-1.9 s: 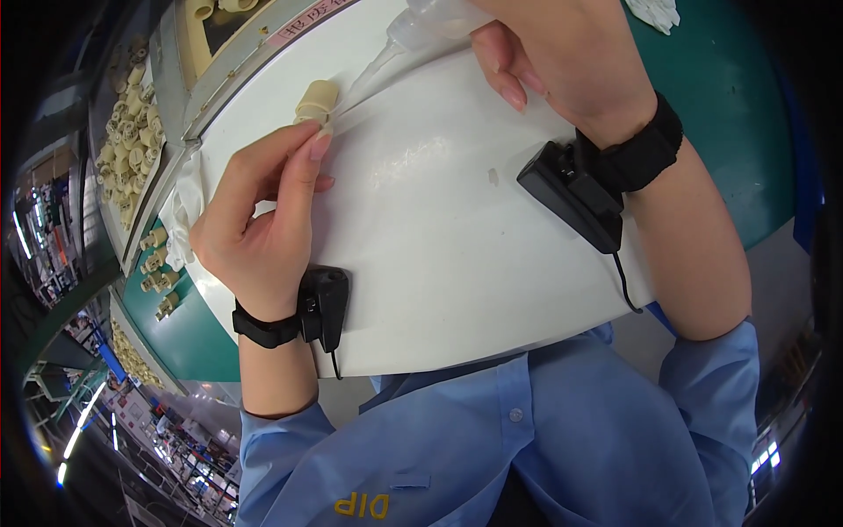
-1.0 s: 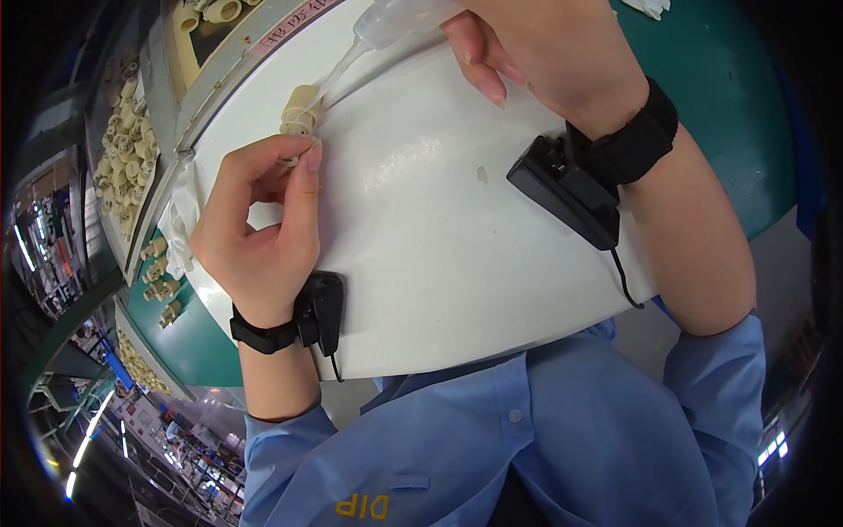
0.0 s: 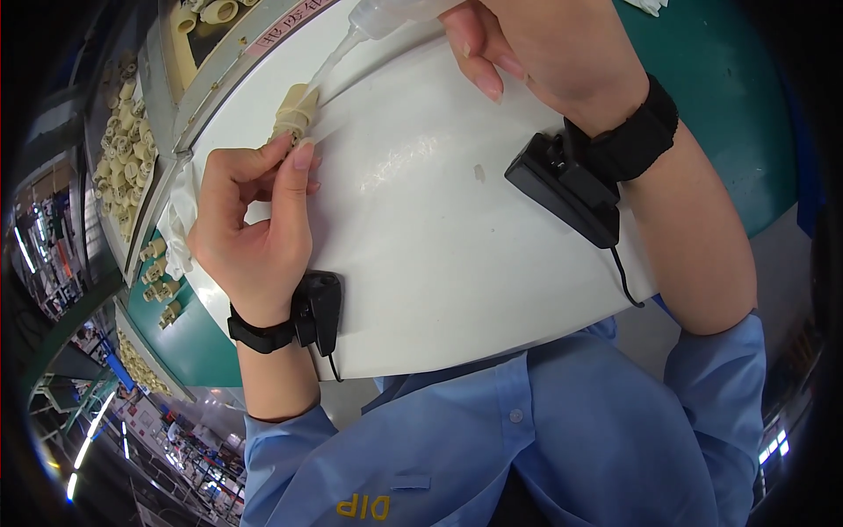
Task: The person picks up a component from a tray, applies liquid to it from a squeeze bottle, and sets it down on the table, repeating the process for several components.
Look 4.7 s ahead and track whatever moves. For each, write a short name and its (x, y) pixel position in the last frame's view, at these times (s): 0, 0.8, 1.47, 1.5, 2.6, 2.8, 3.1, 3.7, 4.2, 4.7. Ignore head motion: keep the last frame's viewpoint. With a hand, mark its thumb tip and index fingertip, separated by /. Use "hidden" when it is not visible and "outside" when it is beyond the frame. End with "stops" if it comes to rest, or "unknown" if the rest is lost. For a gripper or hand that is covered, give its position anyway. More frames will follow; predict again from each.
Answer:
translucent squeeze bottle: (398, 9) (395, 22) (366, 12) (363, 11) hidden hidden hidden outside outside outside
beige plastic component: (294, 113) (285, 116) (286, 131) (285, 134) (283, 149) (273, 163) (272, 163) (291, 152) (123, 287) (150, 275)
left hand: (300, 145)/(282, 152) (294, 145)/(277, 151) (279, 151)/(265, 148) (274, 152)/(260, 145) (233, 128)/(296, 129) (227, 132)/(292, 131) (239, 134)/(289, 135) (279, 127)/(307, 133) (116, 288)/(121, 275) (150, 278)/(145, 268)

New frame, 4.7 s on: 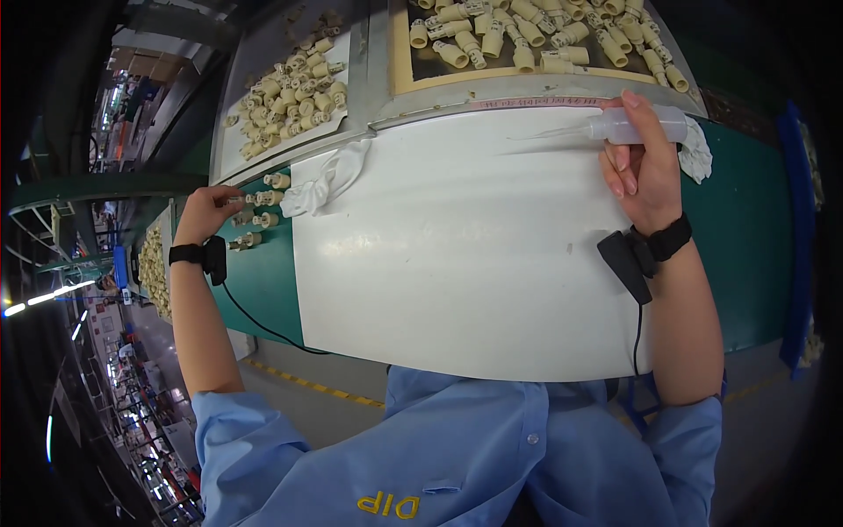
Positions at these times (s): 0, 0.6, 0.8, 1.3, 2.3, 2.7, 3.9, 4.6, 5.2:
beige plastic component: (419, 34) (419, 34) (419, 34) (419, 34) (419, 34) (419, 34) (419, 34) (403, 33) (467, 178)
left hand: (238, 203)/(237, 192) (222, 193)/(220, 192) (227, 183)/(223, 183) (226, 204)/(230, 188) (217, 213)/(213, 209) (242, 219)/(229, 222) (219, 167)/(219, 157) (412, 45)/(421, 15) (455, 182)/(459, 159)

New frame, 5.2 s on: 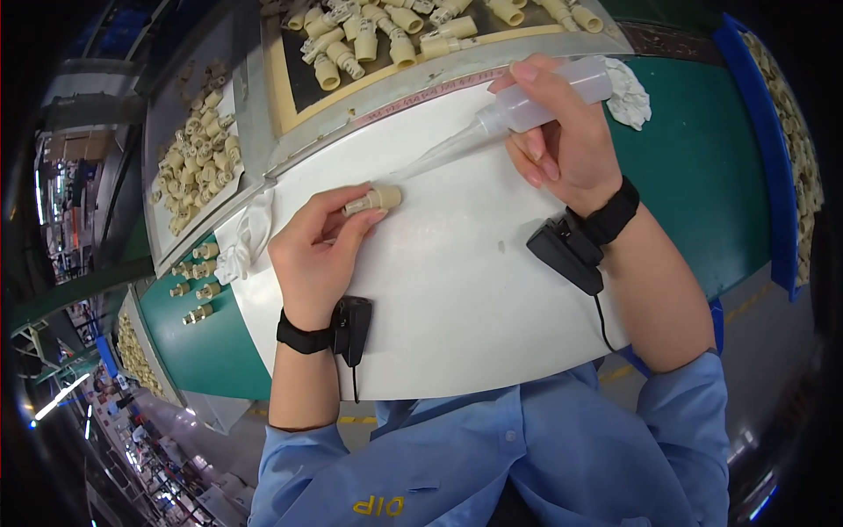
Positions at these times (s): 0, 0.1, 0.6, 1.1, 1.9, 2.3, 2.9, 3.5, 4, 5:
translucent squeeze bottle: (547, 96) (539, 98) (524, 108) (509, 115) (422, 145) (441, 141) (440, 145) (434, 144) (431, 142) (460, 152)
beige plastic component: (374, 200) (368, 186) (380, 194) (353, 219) (349, 223) (369, 222) (357, 215) (361, 214) (362, 213) (372, 199)
left hand: (363, 208)/(359, 183) (362, 212)/(356, 188) (364, 210)/(358, 189) (338, 218)/(335, 196) (343, 221)/(339, 208) (357, 237)/(340, 208) (344, 226)/(326, 206) (365, 225)/(351, 194) (366, 224)/(351, 198) (359, 218)/(340, 210)
right hand: (522, 65)/(496, 91) (512, 70)/(485, 97) (496, 65)/(487, 103) (530, 42)/(489, 82) (530, 53)/(512, 108) (546, 41)/(535, 101) (524, 58)/(508, 106) (528, 53)/(506, 87) (535, 42)/(512, 71) (495, 78)/(468, 100)

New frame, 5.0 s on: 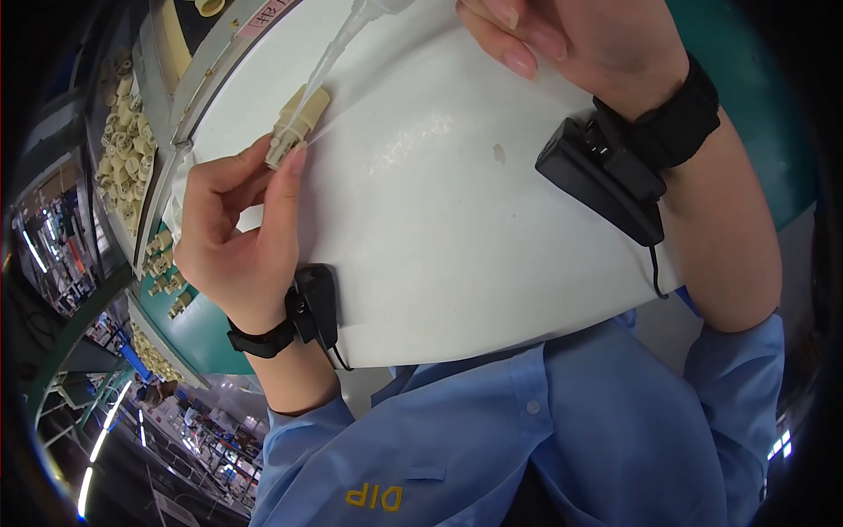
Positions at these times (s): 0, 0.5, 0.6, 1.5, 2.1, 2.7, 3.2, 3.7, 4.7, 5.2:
translucent squeeze bottle: (382, 5) (367, 15) (372, 14) (366, 15) (366, 20) (363, 18) (367, 23) (366, 24) (363, 25) (353, 27)
left hand: (287, 154)/(259, 153) (306, 157)/(274, 161) (306, 157)/(272, 162) (313, 159)/(276, 163) (308, 157)/(271, 167) (314, 156)/(275, 172) (314, 155)/(277, 172) (313, 155)/(277, 173) (297, 147)/(269, 178) (288, 139)/(266, 180)

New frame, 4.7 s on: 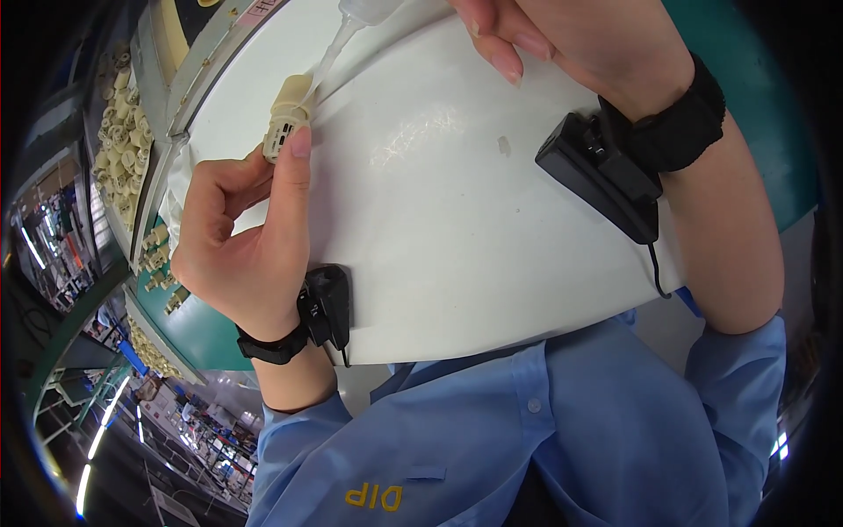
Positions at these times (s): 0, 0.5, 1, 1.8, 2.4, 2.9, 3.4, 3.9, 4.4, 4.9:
translucent squeeze bottle: (369, 9) (359, 10) (365, 5) outside outside outside outside outside outside outside
beige plastic component: (288, 116) (282, 112) (282, 107) (283, 107) (279, 106) (276, 107) (282, 158) (292, 153) (310, 145) (312, 145)
left hand: (297, 135)/(268, 167) (288, 128)/(265, 169) (282, 123)/(267, 168) (280, 127)/(268, 172) (277, 123)/(269, 172) (260, 122)/(259, 171) (255, 176)/(227, 164) (224, 141)/(293, 116) (264, 111)/(327, 119) (276, 110)/(327, 122)

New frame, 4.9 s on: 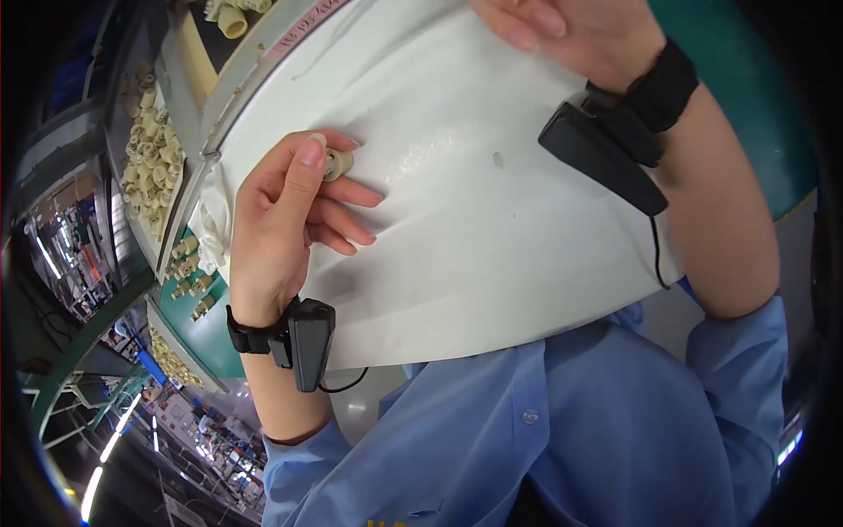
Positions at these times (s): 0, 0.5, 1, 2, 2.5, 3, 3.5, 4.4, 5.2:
translucent squeeze bottle: outside outside outside outside outside outside outside (424, 8) (419, 18)
beige plastic component: (335, 163) (233, 275) (211, 295) stops
beige plastic component: hidden hidden hidden outside (305, 104) (341, 112) (341, 112) (335, 118) (329, 118)
left hand: (301, 134)/(345, 142) (236, 280)/(235, 256) (217, 287)/(212, 284) outside (287, 105)/(281, 72) (340, 139)/(315, 138) (346, 140)/(319, 147) (341, 140)/(314, 148) (337, 138)/(312, 152)

